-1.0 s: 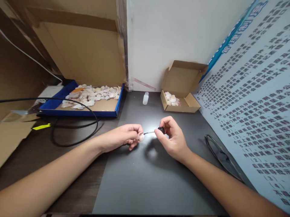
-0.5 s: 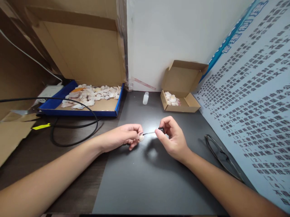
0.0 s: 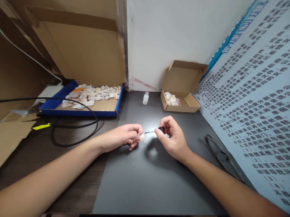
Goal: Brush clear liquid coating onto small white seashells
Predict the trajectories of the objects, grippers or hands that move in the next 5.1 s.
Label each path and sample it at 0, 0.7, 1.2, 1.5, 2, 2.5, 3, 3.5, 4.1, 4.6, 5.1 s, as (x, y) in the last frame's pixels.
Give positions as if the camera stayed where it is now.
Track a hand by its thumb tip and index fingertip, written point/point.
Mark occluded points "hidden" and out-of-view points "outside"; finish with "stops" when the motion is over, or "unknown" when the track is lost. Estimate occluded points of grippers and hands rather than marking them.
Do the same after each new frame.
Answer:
thin applicator brush with black cap: (154, 131) (153, 129) (152, 132) (153, 131) (154, 129) (154, 131) (154, 133) (154, 133) (152, 135) (153, 137) (152, 134)
right hand: (155, 130)/(161, 129) (154, 123)/(158, 125) (154, 128)/(160, 129) (155, 127)/(160, 126) (156, 125)/(161, 125) (156, 126)/(161, 125) (154, 129)/(159, 128) (155, 128)/(158, 127) (153, 131)/(157, 130) stops

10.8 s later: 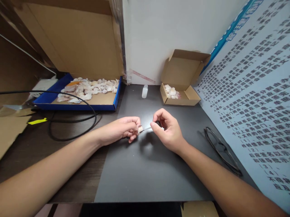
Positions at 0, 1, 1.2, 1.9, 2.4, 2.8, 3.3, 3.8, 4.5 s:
small white seashell: (140, 129) (146, 120) (147, 117) (142, 118) (142, 120) stops
thin applicator brush with black cap: (150, 128) (154, 114) (154, 108) (152, 116) (152, 117) (155, 116) stops
left hand: (139, 131)/(136, 130) (147, 120)/(144, 121) (147, 119)/(144, 119) (143, 120)/(139, 119) (144, 121)/(140, 121) stops
right hand: (151, 123)/(156, 124) (160, 105)/(159, 111) (160, 100)/(157, 106) (155, 108)/(158, 112) (155, 106)/(159, 110) (159, 105)/(164, 109) (160, 110)/(164, 112) (157, 114)/(164, 114) (157, 114)/(163, 114)

